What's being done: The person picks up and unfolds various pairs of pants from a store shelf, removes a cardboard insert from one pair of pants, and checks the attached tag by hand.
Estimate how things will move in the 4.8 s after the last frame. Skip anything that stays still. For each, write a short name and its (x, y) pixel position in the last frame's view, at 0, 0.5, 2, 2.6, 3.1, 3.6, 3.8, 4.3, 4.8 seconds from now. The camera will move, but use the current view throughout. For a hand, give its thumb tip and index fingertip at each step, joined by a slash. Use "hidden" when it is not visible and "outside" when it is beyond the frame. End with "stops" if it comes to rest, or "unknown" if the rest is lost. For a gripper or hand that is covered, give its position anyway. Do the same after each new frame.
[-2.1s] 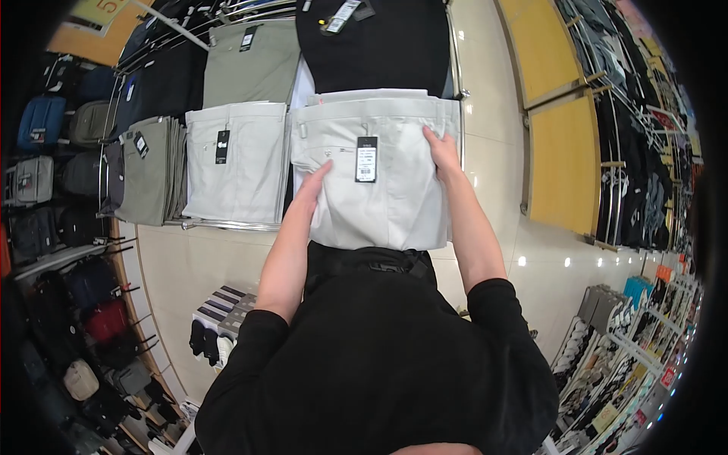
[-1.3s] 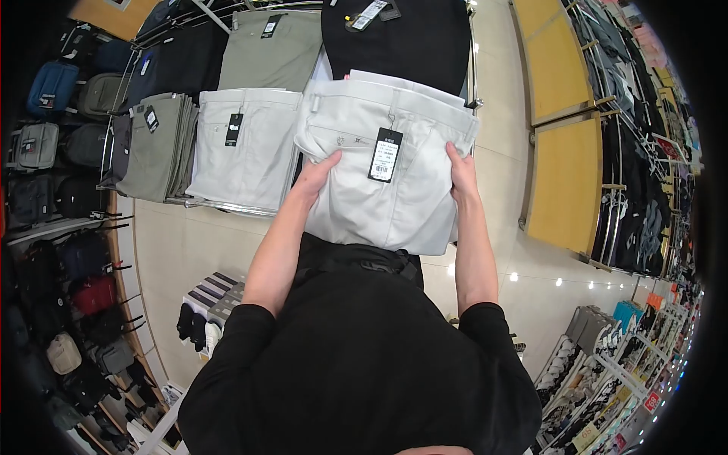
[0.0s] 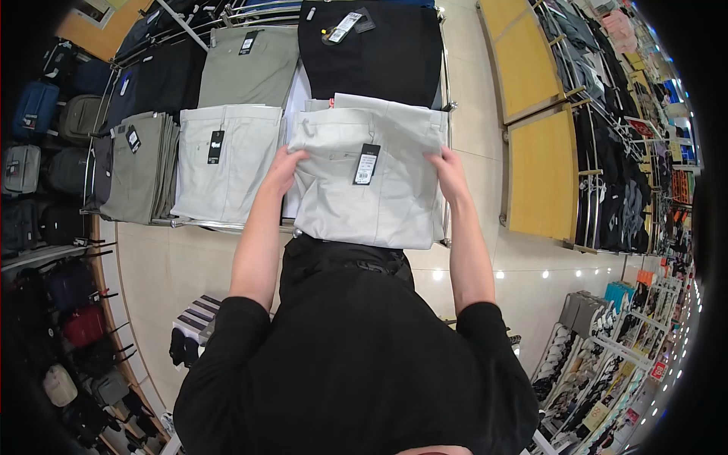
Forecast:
light grey pants: (369, 180) (370, 192) (372, 189) (371, 184) (371, 183) (378, 183) (378, 183) (374, 139) (381, 110)
left hand: (306, 154)/(305, 145) (303, 194)/(307, 188) (357, 196)/(349, 198) (346, 196)/(336, 191) (340, 175)/(342, 171) (327, 176)/(345, 166) (325, 175)/(343, 163) (337, 47)/(349, 34) (363, 17)/(354, 9)
right hand: (428, 158)/(425, 151) (437, 243)/(420, 235) (400, 187)/(412, 183) (386, 181)/(387, 177) (393, 189)/(391, 180) (420, 197)/(417, 175) (425, 197)/(416, 170) (423, 55)/(417, 38) (404, 19)/(421, 11)

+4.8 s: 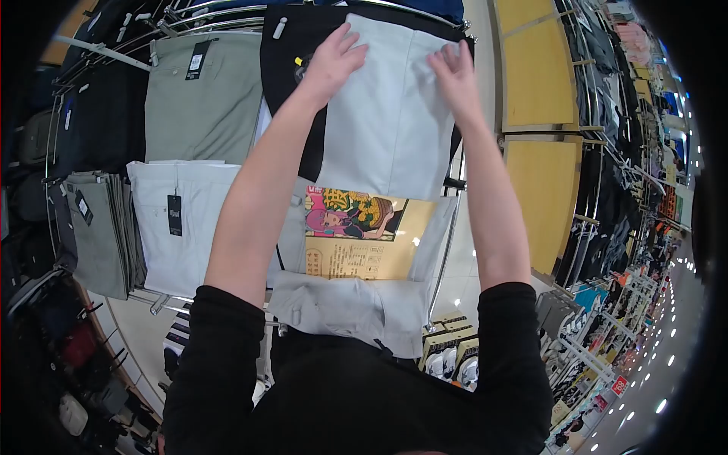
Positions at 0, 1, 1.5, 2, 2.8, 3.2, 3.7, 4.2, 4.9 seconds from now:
light grey pants: (375, 182) (363, 253) (363, 253) (363, 253) (363, 253) (363, 253) (366, 261) (364, 265) (365, 245)
yellow printed cardboard insert: (364, 234) (364, 234) (361, 230) (373, 207) (213, 230) (210, 240) stops
black hang tag with white barcode label: hidden hidden hidden hidden hidden hidden (350, 334) (336, 362) (350, 371)
left hand: (366, 50)/(350, 26) (325, 224)/(305, 194) (318, 266)/(317, 258) (298, 265)/(302, 252) (173, 246)/(157, 241) (313, 323)/(306, 284) (318, 338)/(316, 296) (347, 340)/(352, 325) (352, 329)/(359, 319)
right hand: (430, 59)/(455, 42) (418, 223)/(432, 202) (402, 262)/(396, 260) (434, 255)/(425, 241) (371, 327)/(373, 303) (393, 367)/(391, 333) (414, 326)/(413, 317) (424, 316)/(432, 305) (352, 374)/(343, 352)

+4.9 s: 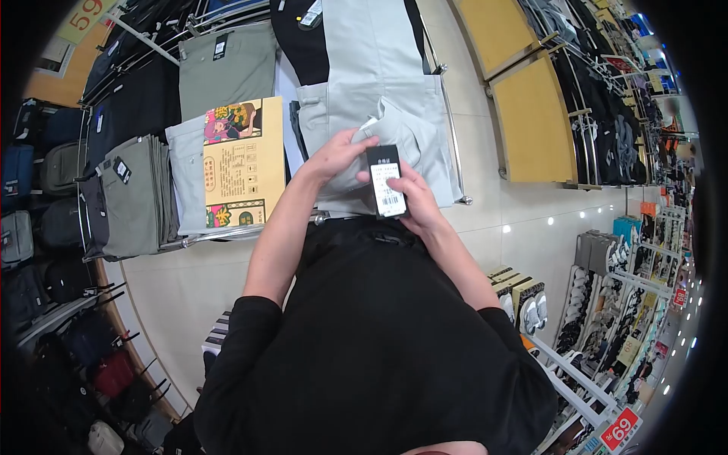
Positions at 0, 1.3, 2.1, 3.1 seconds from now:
black hang tag with white barcode label: (387, 181) (397, 172) (399, 170) (392, 167)
right hand: (389, 180)/(374, 157) (425, 152)/(384, 146) (423, 154)/(387, 146) (408, 171)/(388, 167)

